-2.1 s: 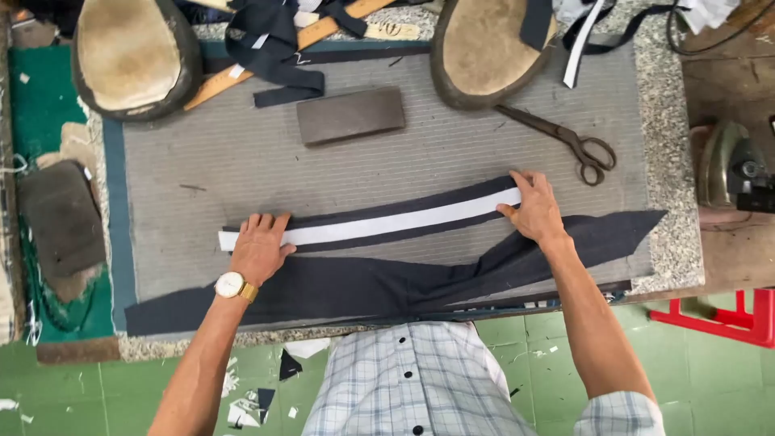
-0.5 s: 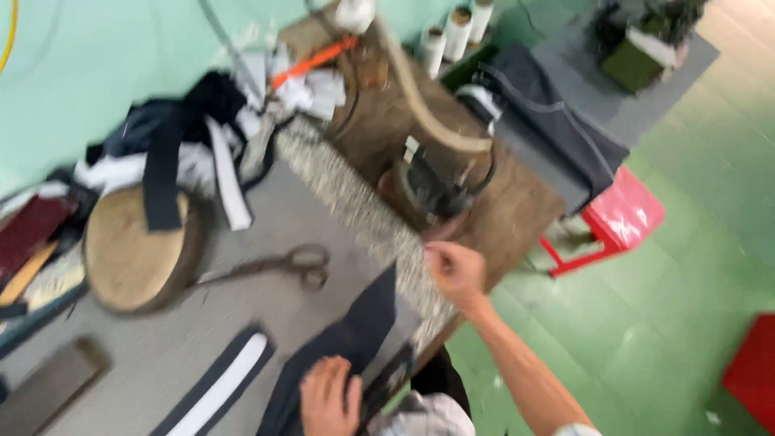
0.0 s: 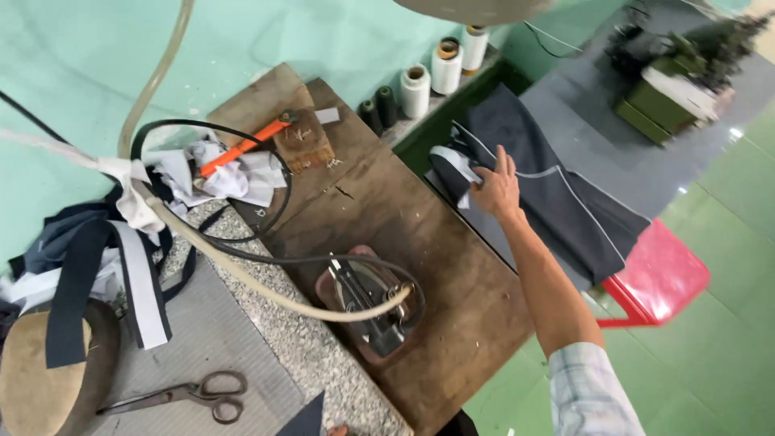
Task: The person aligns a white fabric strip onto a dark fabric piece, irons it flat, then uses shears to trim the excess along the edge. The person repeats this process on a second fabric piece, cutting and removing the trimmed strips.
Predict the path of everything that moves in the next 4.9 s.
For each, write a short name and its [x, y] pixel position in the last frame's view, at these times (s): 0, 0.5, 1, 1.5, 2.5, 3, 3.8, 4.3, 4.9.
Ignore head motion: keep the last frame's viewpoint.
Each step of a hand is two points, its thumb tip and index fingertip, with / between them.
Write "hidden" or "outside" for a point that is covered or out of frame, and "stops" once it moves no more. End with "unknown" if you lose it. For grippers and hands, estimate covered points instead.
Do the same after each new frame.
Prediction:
dark trousers with white pockets: [551, 194] [533, 202] [667, 365] outside outside outside outside outside outside
right hand: [473, 186]/[475, 172] [513, 178]/[520, 170] outside outside [396, 358]/[401, 358] outside outside outside outside

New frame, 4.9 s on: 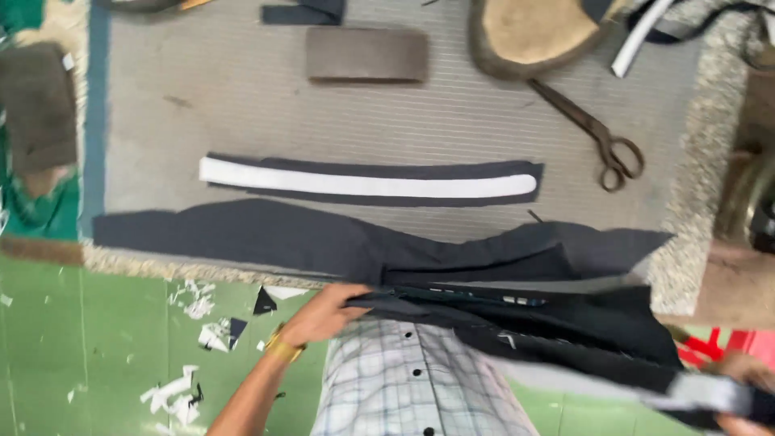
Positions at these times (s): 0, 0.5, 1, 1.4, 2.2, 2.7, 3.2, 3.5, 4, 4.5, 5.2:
dark trousers with white pockets: [545, 339] [450, 300] [406, 245] [402, 242] stops
left hand: [365, 310]/[377, 300] [230, 258]/[246, 231] [240, 223]/[240, 249] [243, 218]/[246, 219] [240, 207]/[236, 206] [254, 211]/[258, 218] [257, 210]/[256, 219] [254, 189]/[235, 170] [277, 184]/[274, 166] [231, 170]/[218, 174] [263, 213]/[256, 209]
right hand: [732, 407]/[755, 382] [636, 339]/[658, 322] [499, 231]/[516, 210] [505, 224]/[503, 213] [506, 217]/[505, 202] [510, 216]/[511, 204] [510, 216]/[513, 205] [510, 215]/[513, 205] [509, 216]/[512, 206] [509, 214]/[512, 204] [507, 216]/[503, 203]

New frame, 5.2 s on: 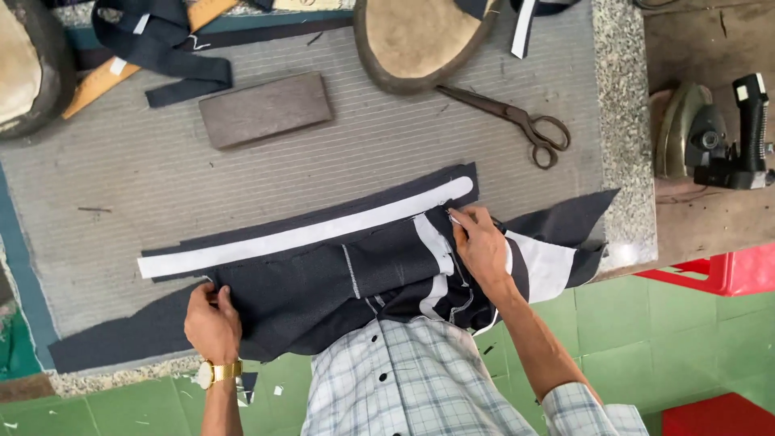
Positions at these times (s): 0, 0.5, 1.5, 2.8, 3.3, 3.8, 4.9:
dark trousers with white pockets: [363, 276] [353, 278] [368, 269] [385, 257] [375, 278] [406, 315] [507, 324]
left hand: [222, 289]/[214, 286] [203, 284]/[197, 289] [217, 286]/[206, 291] [216, 285]/[207, 289] [409, 335]/[374, 268] [549, 422]/[523, 405] outside
right hand: [459, 224]/[452, 212] [459, 222]/[454, 209] [456, 218]/[456, 207] [461, 215]/[466, 206] [453, 298]/[447, 286] [541, 393]/[519, 310] [572, 412]/[591, 397]

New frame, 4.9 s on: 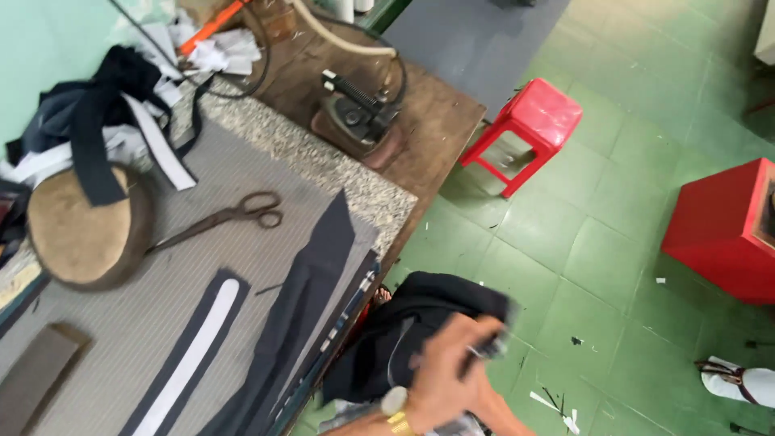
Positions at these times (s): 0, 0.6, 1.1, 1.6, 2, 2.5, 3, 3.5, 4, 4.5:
dark band with round-ended white strip: [188, 363] [188, 363] [188, 363] [188, 363] [188, 363] [171, 423] [177, 426] [162, 426] [99, 394] [79, 400]
dark trousers with white pockets: [418, 333] [617, 150] [458, 50] stops
left hand: [464, 364]/[494, 326] [395, 291]/[395, 283] [352, 293]/[346, 287] outside outside outside outside outside outside outside
right hand: [427, 375]/[436, 346] [623, 94]/[640, 94] unknown

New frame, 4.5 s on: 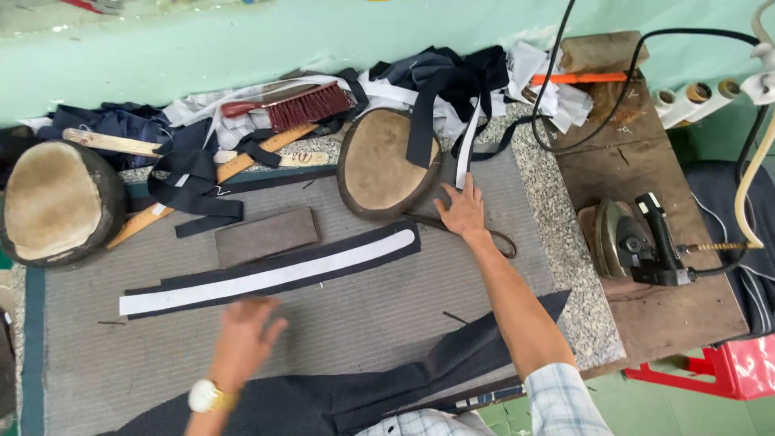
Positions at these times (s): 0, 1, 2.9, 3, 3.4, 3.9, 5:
long dark tapered fabric piece: [351, 397] [351, 397] [351, 397] [351, 397] [351, 397] [330, 340] [315, 345]
dark band with point-ended white strip: [467, 139] [412, 293] hidden [311, 364] [408, 356] [394, 383] [394, 383]
left hand: [281, 321]/[276, 301] [399, 358]/[406, 362] unknown
right hand: [437, 197]/[446, 184] [429, 354]/[421, 355] [358, 396]/[340, 383] [333, 404]/[314, 392] [457, 307]/[454, 296] [519, 311]/[532, 298] [514, 285]/[508, 273]

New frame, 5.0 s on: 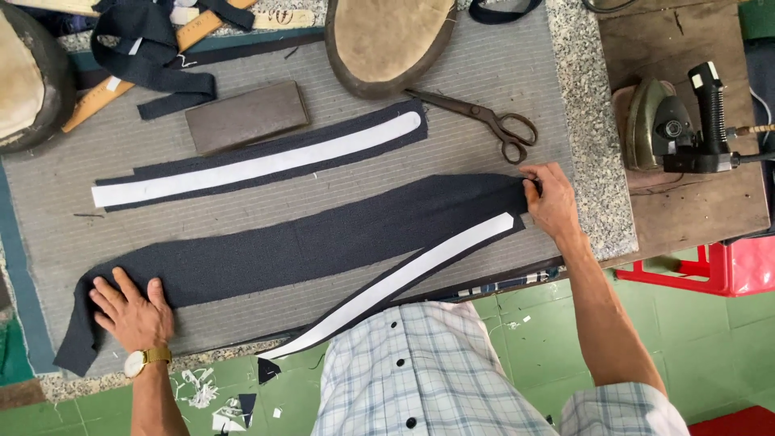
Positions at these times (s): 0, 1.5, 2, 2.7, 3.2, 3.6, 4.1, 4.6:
long dark tapered fabric piece: [309, 245] [301, 245] [301, 245] [331, 235] [317, 231] [306, 228] [318, 234] [312, 239]
dark band with point-ended white strip: [394, 281] [394, 284] [403, 283] [243, 118] stops
left hand: [152, 279]/[114, 271] [335, 324]/[326, 303] [334, 325]/[334, 323] [220, 134]/[187, 102] [192, 266]/[160, 257] [202, 257]/[166, 243] [300, 247]/[270, 222] [330, 242]/[296, 224]
right hand: [528, 182]/[522, 168] [458, 265]/[457, 242] [457, 262]/[457, 248] [558, 186]/[556, 163] [551, 183]/[553, 178] [526, 190]/[536, 172] [549, 195]/[563, 169] [691, 110]/[726, 86]

